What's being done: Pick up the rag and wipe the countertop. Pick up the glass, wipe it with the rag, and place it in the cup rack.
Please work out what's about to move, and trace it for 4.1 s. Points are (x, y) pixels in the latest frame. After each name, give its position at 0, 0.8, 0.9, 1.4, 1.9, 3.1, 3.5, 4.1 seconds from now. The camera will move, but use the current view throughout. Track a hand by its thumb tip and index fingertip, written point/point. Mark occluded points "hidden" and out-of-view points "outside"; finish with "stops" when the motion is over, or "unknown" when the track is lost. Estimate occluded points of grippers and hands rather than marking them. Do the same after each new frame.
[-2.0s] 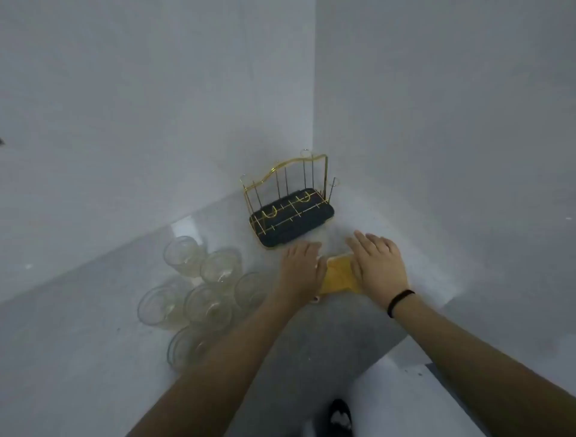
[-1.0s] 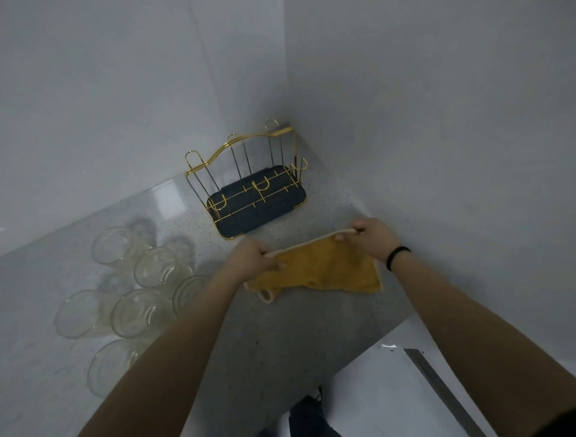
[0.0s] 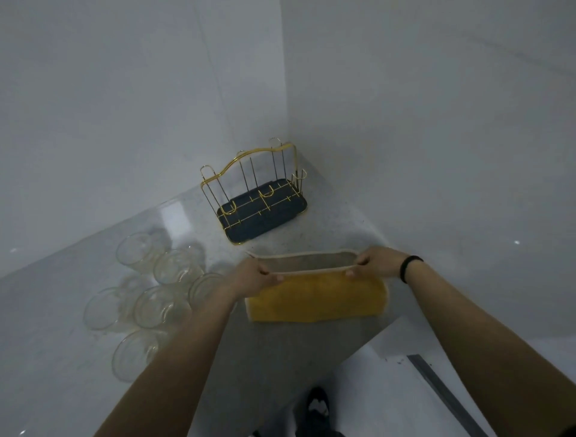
yellow rag with white trim: (317, 290) (312, 285) (311, 284) (291, 273) (254, 299) (178, 283) (146, 228) (122, 276)
clear ribbed drinking glass: (206, 289) (206, 289) (206, 289) (206, 289) (206, 289) (165, 261) (162, 250) (152, 255)
left hand: (281, 274)/(266, 282) (275, 259)/(270, 256) (279, 258)/(273, 259) (267, 255)/(265, 261) (218, 321)/(203, 263) (162, 240)/(204, 229) (149, 230)/(188, 219) (138, 228)/(205, 237)
right hand: (343, 271)/(365, 274) (333, 256)/(342, 252) (330, 256)/(343, 259) (301, 241)/(302, 247) (255, 262)/(260, 269) (184, 251)/(193, 227) (167, 197)/(162, 175) (151, 250)/(141, 224)

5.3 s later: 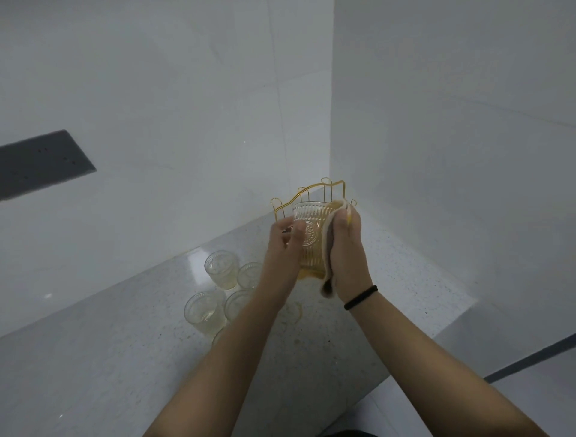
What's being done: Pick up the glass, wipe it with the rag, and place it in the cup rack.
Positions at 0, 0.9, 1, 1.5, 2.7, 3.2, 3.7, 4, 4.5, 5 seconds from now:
yellow rag with white trim: (329, 243) (323, 251) (317, 253) (308, 252) (317, 243) (322, 247) (332, 233) (334, 269) (327, 269) (344, 276)
clear ribbed drinking glass: (311, 238) (305, 242) (303, 244) (299, 242) (295, 239) (301, 243) (309, 265) (303, 269) (301, 283) (314, 268)
left hand: (305, 215)/(301, 217) (296, 220)/(305, 222) (294, 219)/(296, 222) (291, 214)/(299, 225) (312, 218)/(309, 226) (316, 228)/(324, 228) (326, 267)/(317, 242) (321, 277)/(317, 251) (319, 278)/(322, 266) (307, 261)/(306, 253)
right hand: (339, 205)/(329, 199) (331, 208)/(299, 218) (320, 220)/(318, 205) (305, 223)/(315, 203) (317, 221)/(312, 203) (328, 218)/(319, 207) (349, 196)/(319, 204) (317, 239)/(320, 268) (314, 307)/(307, 280) (325, 264)/(318, 269)

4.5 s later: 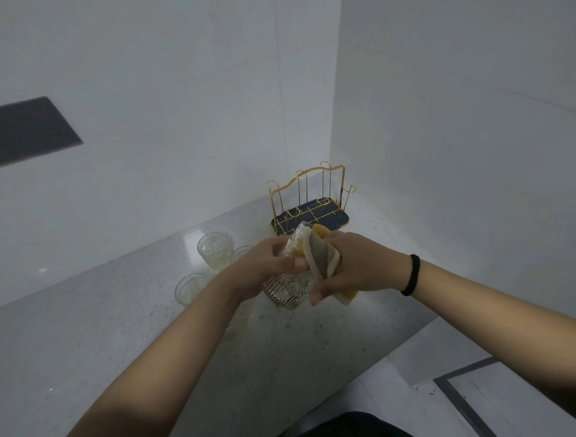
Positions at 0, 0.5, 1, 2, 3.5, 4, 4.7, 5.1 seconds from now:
yellow rag with white trim: (321, 257) (339, 265) (330, 280) (333, 260) (335, 259) (334, 253) (333, 257) (331, 262)
clear ribbed drinking glass: (293, 270) (309, 255) (311, 264) (307, 247) (310, 247) (310, 243) (314, 252) (306, 253)
left hand: (313, 266)/(316, 253) (301, 248)/(300, 239) (310, 247)/(307, 234) (307, 233)/(305, 223) (303, 233)/(305, 223) (297, 228)/(306, 223) (309, 219)/(311, 227) (301, 233)/(305, 231)
right hand: (306, 295)/(300, 267) (319, 251)/(312, 256) (303, 302)/(292, 281) (312, 255)/(300, 241) (313, 251)/(302, 237) (308, 259)/(299, 242) (309, 287)/(304, 279) (305, 263)/(296, 250)

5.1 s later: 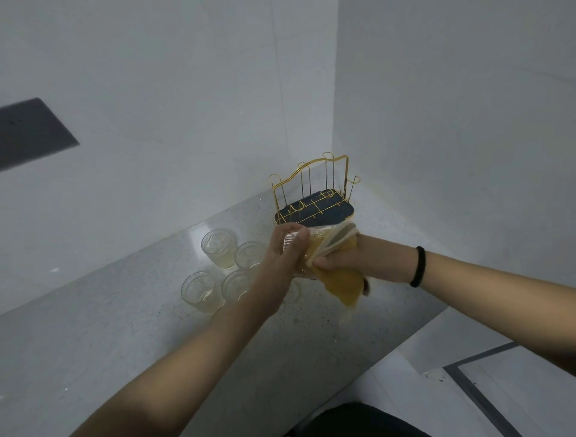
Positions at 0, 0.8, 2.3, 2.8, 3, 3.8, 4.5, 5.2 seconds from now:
yellow rag with white trim: (337, 259) (356, 221) (353, 228) (349, 227) (349, 226) (353, 221) (364, 226) (339, 222)
clear ribbed drinking glass: (311, 250) (288, 239) (329, 254) (328, 258) (325, 242) (326, 235) (340, 238) (313, 219)
left hand: (305, 230)/(309, 227) (288, 216)/(305, 217) (340, 229)/(343, 229) (330, 228)/(344, 237) (350, 255)/(322, 226) (338, 234)/(314, 227) (329, 227)/(340, 234) (332, 236)/(300, 211)
right hand: (310, 261)/(301, 248) (373, 178)/(353, 183) (368, 186)/(337, 212) (347, 190)/(343, 216) (356, 181)/(349, 215) (362, 178)/(356, 209) (366, 180)/(364, 210) (346, 167)/(343, 197)

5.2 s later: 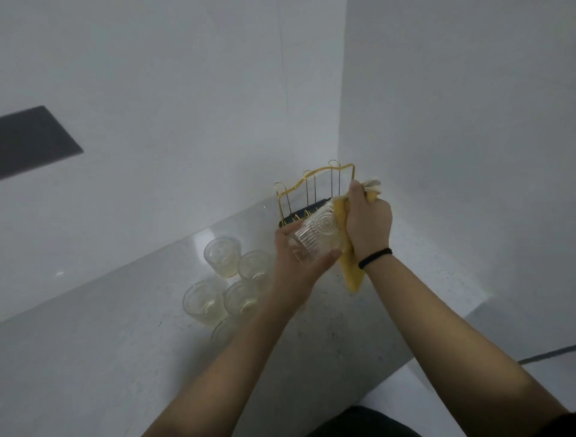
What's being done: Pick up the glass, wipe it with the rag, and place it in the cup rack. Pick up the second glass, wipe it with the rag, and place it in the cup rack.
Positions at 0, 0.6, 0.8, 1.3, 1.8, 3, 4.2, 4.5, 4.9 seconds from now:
yellow rag with white trim: (347, 236) (352, 195) (356, 184) (326, 187) (316, 188) (319, 211) (315, 222) (325, 212) (328, 212)
clear ribbed drinking glass: (320, 232) (327, 203) (312, 188) (275, 169) (281, 185) stops
clear ribbed drinking glass: (256, 268) (256, 268) (256, 268) (256, 268) hidden hidden (283, 223) (315, 219) (312, 215)
left hand: (340, 250)/(306, 223) (325, 194)/(328, 194) (302, 178)/(309, 186) (285, 156)/(260, 149) (296, 177)/(272, 168) (275, 185)/(269, 187) (295, 209)/(280, 197) (313, 193)/(322, 197) (305, 185)/(317, 192)
right hand: (354, 179)/(352, 210) (351, 154)/(355, 178) (365, 142)/(363, 163) (321, 143)/(325, 160) (312, 154)/(317, 168) (316, 172)/(310, 188) (322, 213)/(306, 217) (333, 182)/(308, 199) (333, 175)/(302, 193)

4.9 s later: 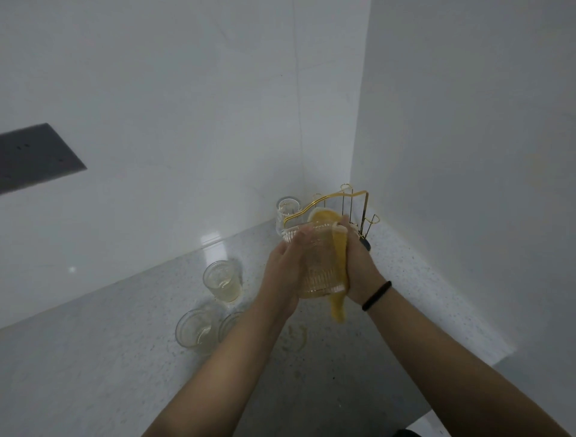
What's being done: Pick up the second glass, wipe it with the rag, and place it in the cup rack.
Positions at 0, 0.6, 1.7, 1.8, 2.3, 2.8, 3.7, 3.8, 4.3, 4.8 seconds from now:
yellow rag with white trim: (335, 254) (334, 262) (336, 269) (339, 261) (336, 268) (333, 268) (352, 256) (355, 243) (348, 257) (352, 268)
clear ribbed drinking glass: (316, 261) (318, 251) (322, 250) (323, 252) (322, 253) (321, 247) (333, 253) (334, 258) (318, 271) (327, 261)
left hand: (310, 226)/(323, 232) (308, 211)/(298, 224) (302, 205)/(313, 230) (322, 214)/(320, 233) (323, 217)/(330, 231) (303, 208)/(312, 227) (350, 244)/(353, 233) (350, 253)/(350, 240) (333, 250)/(339, 250) (326, 246)/(322, 237)
right hand: (342, 214)/(307, 231) (351, 218)/(317, 227) (357, 217)/(321, 228) (357, 216)/(321, 229) (363, 213)/(325, 227) (356, 208)/(317, 222) (370, 194)/(331, 216) (377, 189)/(338, 214) (329, 250)/(322, 256) (331, 285)/(312, 267)

